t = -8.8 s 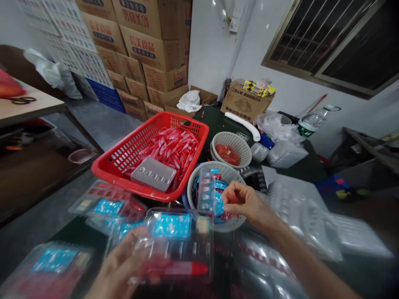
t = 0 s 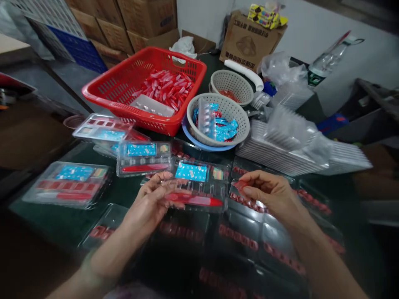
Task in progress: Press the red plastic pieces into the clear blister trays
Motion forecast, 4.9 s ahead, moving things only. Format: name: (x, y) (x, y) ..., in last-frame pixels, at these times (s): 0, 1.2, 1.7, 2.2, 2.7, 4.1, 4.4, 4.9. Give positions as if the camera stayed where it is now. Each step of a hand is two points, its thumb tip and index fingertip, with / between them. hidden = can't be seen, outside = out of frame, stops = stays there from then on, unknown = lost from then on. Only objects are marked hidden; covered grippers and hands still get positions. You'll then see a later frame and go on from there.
clear tray with red pen and blue packet: (196, 186) outside outside outside outside outside outside (83, 295)
clear blister lid with red pieces: (109, 233) (109, 233) (109, 233) (109, 233) (115, 257) outside outside outside
small red plastic piece: (240, 185) outside (136, 277) (133, 257) (133, 257) hidden hidden hidden
left hand: (177, 186)/(173, 176) outside outside outside (4, 274)/(12, 263) (12, 282)/(14, 274) (23, 280)/(27, 269) (90, 258)/(97, 243)
right hand: (244, 190)/(241, 182) outside/(201, 295) (139, 282)/(141, 273) (135, 260)/(136, 254) (144, 260)/(145, 242) outside outside outside

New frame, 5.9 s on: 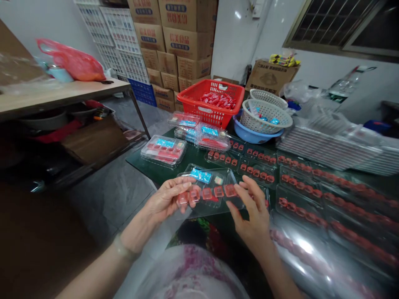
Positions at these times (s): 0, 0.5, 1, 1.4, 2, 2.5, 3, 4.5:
clear blister lid with red pieces: (209, 194) (235, 213) (230, 177) (231, 161) (211, 174) (205, 181) stops
left hand: (192, 186)/(198, 181) (213, 191)/(224, 191) (210, 161)/(225, 170) (192, 134)/(217, 150) (195, 161)/(196, 164) (188, 172)/(189, 175) (187, 175)/(186, 175) (177, 182)/(176, 170)
right hand: (234, 202)/(235, 188) (247, 197)/(245, 176) (261, 189)/(261, 188) (260, 159)/(254, 153) (221, 157)/(218, 149) (218, 201)/(216, 185) (216, 202)/(213, 198) unknown

